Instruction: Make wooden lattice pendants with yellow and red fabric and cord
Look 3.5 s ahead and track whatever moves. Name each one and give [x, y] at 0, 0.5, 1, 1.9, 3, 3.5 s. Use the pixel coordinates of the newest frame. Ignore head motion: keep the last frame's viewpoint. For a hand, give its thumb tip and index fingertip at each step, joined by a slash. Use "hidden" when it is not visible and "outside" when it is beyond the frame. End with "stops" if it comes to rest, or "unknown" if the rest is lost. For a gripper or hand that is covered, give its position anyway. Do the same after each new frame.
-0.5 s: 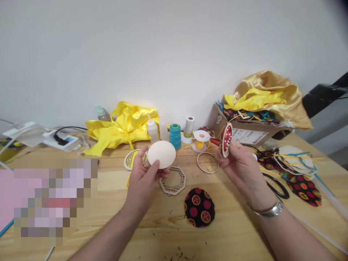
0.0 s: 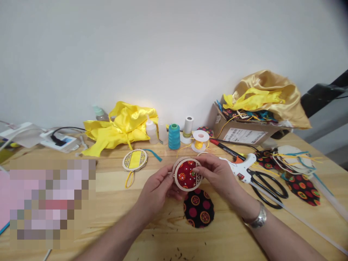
plain round wooden disc: [176, 168] [175, 172] [204, 155] hidden hidden hidden
round lattice pendant with red fabric: [188, 175] [187, 175] [211, 153] [189, 170] [184, 168] [184, 168]
black patterned fabric circle: [198, 208] [198, 208] [198, 208] [198, 208] [199, 212] [183, 184]
octagonal wooden lattice frame: [171, 189] [171, 189] [171, 189] [167, 163] [175, 167] [184, 171]
left hand: [178, 172]/[184, 169] [184, 178]/[185, 170] [168, 167]/[167, 166] [172, 171]/[155, 144] [169, 163]/[168, 165] [179, 171]/[179, 170]
right hand: [193, 168]/[190, 161] [193, 168]/[194, 160] [214, 151]/[211, 156] [193, 166]/[192, 168] [205, 198]/[202, 199] [191, 179]/[193, 182]

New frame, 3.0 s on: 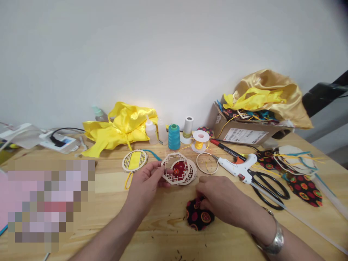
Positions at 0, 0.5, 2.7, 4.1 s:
round lattice pendant with red fabric: [184, 171] [184, 171] [184, 171] [181, 179]
black patterned fabric circle: [200, 214] [183, 185] [243, 108] [243, 108]
octagonal wooden lattice frame: [175, 168] [183, 173] [243, 108] [243, 108]
gold satin cloth: [272, 91] [272, 91] [255, 88] [268, 88]
left hand: [169, 164]/[168, 165] [179, 172]/[179, 171] [177, 174]/[177, 168] [183, 188]/[173, 159]
right hand: [205, 199]/[203, 200] [191, 180]/[193, 183] [281, 76]/[275, 79] [186, 191]/[185, 161]

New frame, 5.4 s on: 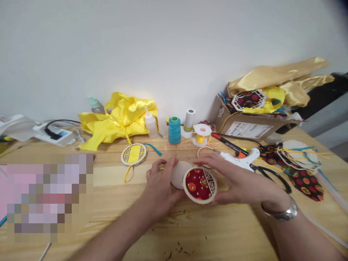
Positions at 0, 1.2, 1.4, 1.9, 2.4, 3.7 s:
plain round wooden disc: [180, 175] [177, 162] [175, 155] [178, 167] [178, 173] [178, 178]
round lattice pendant with red fabric: [200, 185] [196, 193] [196, 195] [193, 203] stops
black patterned fabric circle: [250, 99] [250, 99] [250, 99] [250, 99] [247, 96] [230, 98]
octagonal wooden lattice frame: [250, 99] [250, 99] [250, 99] [250, 99] [247, 96] [228, 98]
yellow satin strip: [272, 99] [272, 99] [272, 99] [272, 99] [272, 99] [256, 111]
left hand: [184, 189]/[176, 157] [168, 158]/[167, 158] [167, 157]/[167, 162] [170, 175]/[169, 172] [168, 177]/[171, 176] [173, 168]/[176, 161]
right hand: [210, 202]/[193, 164] [204, 207]/[189, 177] [205, 211]/[189, 184] [195, 202]/[187, 189] [268, 96]/[261, 102] [232, 84]/[232, 94]

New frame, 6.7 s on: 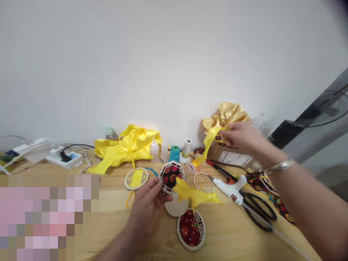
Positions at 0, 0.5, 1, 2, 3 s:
black patterned fabric circle: [172, 177] [172, 176] [169, 176] [172, 184] [181, 187]
octagonal wooden lattice frame: [172, 177] [172, 176] [169, 176] [172, 185] [181, 187]
yellow satin scrap: [195, 194] [197, 193] [246, 107] stops
left hand: [167, 181]/[165, 179] [168, 181]/[166, 180] [165, 179]/[164, 179] [166, 181]/[167, 180] [174, 186]/[176, 182]

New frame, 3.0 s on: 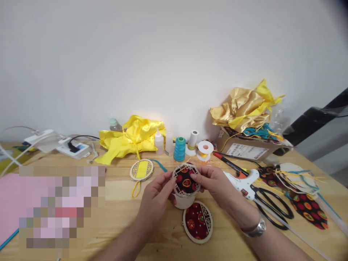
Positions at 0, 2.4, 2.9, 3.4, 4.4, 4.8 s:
plain round wooden disc: [184, 201] [184, 201] [186, 194] [185, 192] [177, 178] [166, 170]
black patterned fabric circle: [186, 180] hidden outside outside [206, 211] [195, 188]
octagonal wooden lattice frame: [186, 180] [164, 175] [162, 178] stops
left hand: [179, 179]/[181, 174] [164, 170]/[162, 162] [183, 196]/[185, 198] [186, 214]/[187, 224] [166, 166]/[183, 169] [155, 164]/[169, 157]

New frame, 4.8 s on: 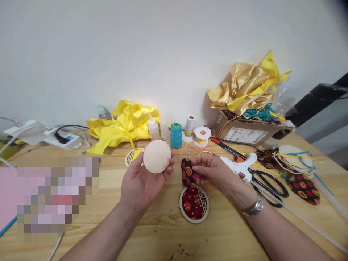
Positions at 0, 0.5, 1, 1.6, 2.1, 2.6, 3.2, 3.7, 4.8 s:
plain round wooden disc: [157, 157] [155, 155] [162, 160] [162, 164] [186, 201] [188, 210] stops
round lattice pendant with red fabric: [194, 204] [192, 205] [186, 201] [191, 210] [223, 198] stops
black patterned fabric circle: [189, 173] [179, 167] stops
translucent glue bottle: [165, 131] [165, 131] [165, 131] [165, 131] [165, 131] [165, 131] [163, 124] [185, 179] [189, 173]
left hand: [146, 151]/[162, 144] [144, 150]/[159, 146] [153, 154]/[164, 150] [161, 157]/[172, 153] [195, 214]/[184, 174] [197, 229]/[186, 177] [193, 204]/[182, 171] [190, 195]/[192, 183] [195, 199]/[197, 197]
right hand: [191, 168]/[188, 168] [196, 209]/[195, 197] [194, 231]/[181, 191] [197, 227]/[182, 201] [212, 169]/[202, 162] [173, 117]/[174, 106] [166, 108]/[164, 89] [195, 173]/[190, 133] [196, 199]/[178, 193]

